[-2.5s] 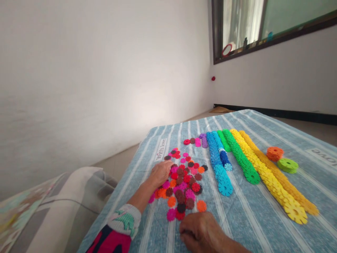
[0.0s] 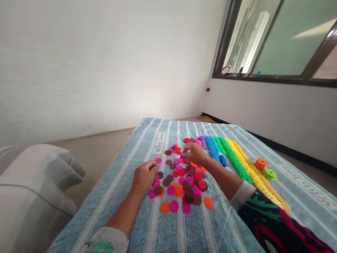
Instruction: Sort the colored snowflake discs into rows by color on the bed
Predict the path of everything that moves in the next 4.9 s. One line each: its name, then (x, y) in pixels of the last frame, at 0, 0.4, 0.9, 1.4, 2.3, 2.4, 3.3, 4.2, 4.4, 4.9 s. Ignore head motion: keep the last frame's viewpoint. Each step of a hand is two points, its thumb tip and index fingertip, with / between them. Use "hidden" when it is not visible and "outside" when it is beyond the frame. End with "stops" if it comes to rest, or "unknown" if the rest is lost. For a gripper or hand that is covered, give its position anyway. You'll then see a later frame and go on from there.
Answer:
purple snowflake disc: (188, 153) (204, 146) stops
left hand: (155, 167)/(159, 166) (156, 167)/(158, 167) (156, 167)/(159, 168) (157, 167)/(159, 167) (157, 168)/(160, 166) (158, 168)/(160, 166) (156, 167)/(160, 165) (158, 186)/(153, 186) (157, 187)/(153, 187) (158, 184)/(153, 183)
right hand: (184, 156)/(183, 157) (207, 144)/(205, 145) (206, 145)/(204, 146) (180, 188)/(181, 187) (197, 212)/(191, 211) (200, 205)/(193, 205) (204, 204)/(202, 211) stops

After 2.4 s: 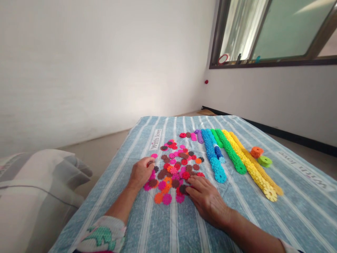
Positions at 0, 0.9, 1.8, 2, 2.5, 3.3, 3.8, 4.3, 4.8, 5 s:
magenta snowflake disc: hidden hidden (153, 178) (152, 179) (149, 179) (154, 167) (194, 137) (194, 138) stops
left hand: (153, 164)/(156, 161) (151, 163)/(156, 161) (153, 180)/(149, 180) (152, 181)/(149, 181) (152, 178)/(148, 178) (155, 165)/(153, 167) (191, 137)/(192, 138) unknown
right hand: (191, 194)/(186, 195) (195, 194)/(193, 200) (196, 196)/(191, 199) (196, 197)/(193, 201) (195, 195)/(192, 200) (185, 191)/(186, 193) (180, 188)/(180, 190) (176, 188)/(176, 188) (181, 189)/(184, 192) (181, 192)/(183, 192)

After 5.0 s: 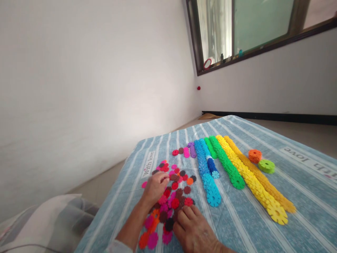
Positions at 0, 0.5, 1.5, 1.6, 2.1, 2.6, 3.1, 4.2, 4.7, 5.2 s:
magenta snowflake disc: hidden hidden hidden hidden hidden hidden hidden (150, 228) (149, 227) (166, 182)
left hand: (167, 178)/(171, 180) (161, 194)/(165, 197) (166, 203)/(168, 201) (165, 206)/(167, 202) (166, 214)/(165, 214) (170, 217)/(164, 217) (168, 209)/(166, 213) (151, 226)/(153, 222) (151, 227)/(148, 225) (169, 184)/(168, 184)
right hand: (171, 229)/(175, 228) (179, 239)/(175, 237) (182, 242)/(175, 240) (182, 242)/(175, 240) (184, 242)/(175, 238) (183, 243)/(175, 240) (183, 243)/(176, 241) (183, 243)/(178, 244) (182, 242)/(177, 242) (177, 244)/(176, 237)

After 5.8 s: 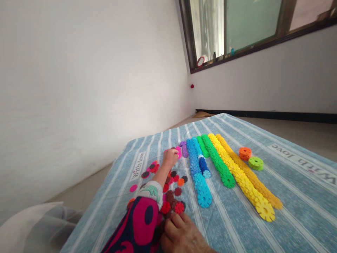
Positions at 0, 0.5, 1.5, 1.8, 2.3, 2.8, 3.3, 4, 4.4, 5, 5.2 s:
magenta snowflake disc: outside outside outside outside outside outside outside outside (157, 251) (153, 231) (162, 192)
magenta snowflake disc: outside outside outside outside outside outside outside outside (157, 252) (153, 231) (162, 192)
left hand: (177, 156)/(180, 155) (177, 156)/(179, 156) (148, 213)/(152, 217) (158, 238)/(158, 237) (155, 236)/(158, 239) (145, 231)/(147, 233) outside (155, 252)/outside outside (155, 233)/(151, 230) (166, 194)/(164, 193)
right hand: (156, 241)/(164, 241) (156, 240)/(162, 237) (169, 250)/(165, 252) (171, 249)/(166, 251) (174, 242)/(173, 246) (175, 240)/(175, 244) (177, 237)/(177, 243) outside outside outside outside

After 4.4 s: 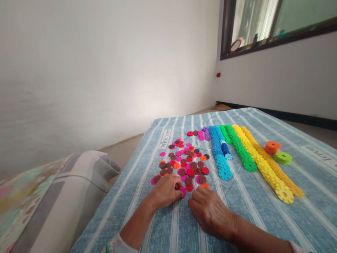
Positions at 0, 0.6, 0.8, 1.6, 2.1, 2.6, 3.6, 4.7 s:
magenta snowflake disc: (183, 191) (182, 177) (188, 156) (200, 134) (201, 139) stops
magenta snowflake disc: (183, 192) (182, 177) (188, 156) (200, 134) (201, 139) stops
magenta snowflake disc: (153, 181) (153, 181) (153, 181) (153, 181) (153, 181) (153, 181) (153, 173) (174, 171)
left hand: (180, 194)/(179, 194) (183, 180)/(179, 178) (190, 159)/(188, 158) (199, 138)/(200, 137) (189, 147)/(190, 148) (158, 172)/(158, 175) (153, 173)/(151, 175) (176, 172)/(177, 174)
right hand: (192, 206)/(194, 214) (187, 206)/(190, 210) (183, 202)/(188, 207) unknown

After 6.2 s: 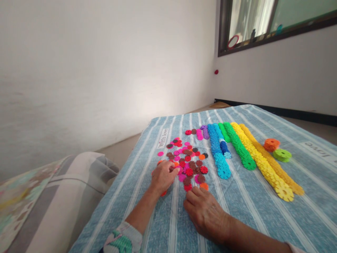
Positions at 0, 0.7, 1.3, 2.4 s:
magenta snowflake disc: hidden (179, 169) hidden (196, 179)
left hand: (177, 169)/(175, 171) (180, 171)/(180, 172) (176, 165)/(176, 171) (195, 183)/(197, 178)
right hand: (189, 208)/(189, 214) (189, 208)/(189, 213) (189, 209)/(189, 214) (197, 172)/(197, 186)

